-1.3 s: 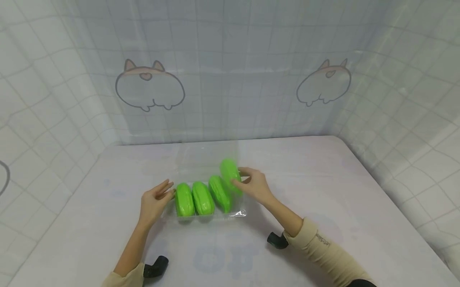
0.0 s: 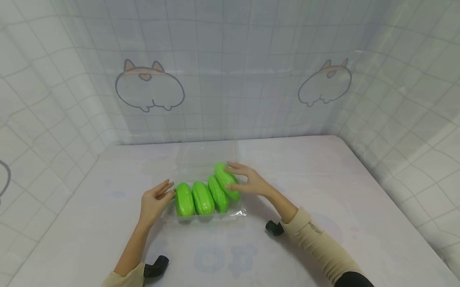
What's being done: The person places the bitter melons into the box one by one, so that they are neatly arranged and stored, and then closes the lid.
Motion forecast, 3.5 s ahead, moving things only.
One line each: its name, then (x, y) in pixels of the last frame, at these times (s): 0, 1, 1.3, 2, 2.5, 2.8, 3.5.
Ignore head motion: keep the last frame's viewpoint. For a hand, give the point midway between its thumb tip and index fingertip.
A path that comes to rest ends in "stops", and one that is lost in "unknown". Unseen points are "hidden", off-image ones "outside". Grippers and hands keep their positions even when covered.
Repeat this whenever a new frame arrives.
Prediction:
clear plastic clamshell box: (208, 188) (208, 188) (208, 188) (208, 188) (210, 188) (210, 187) (212, 179)
green bitter melon: (227, 181) (230, 190) (230, 190) (230, 190) (231, 189) (232, 188) (235, 186)
left hand: (164, 187) (163, 188) (162, 184) (162, 159) (169, 159) (170, 158) (170, 150)
right hand: (220, 179) (229, 168) (232, 156) (232, 146) (234, 149) (234, 149) (237, 138)

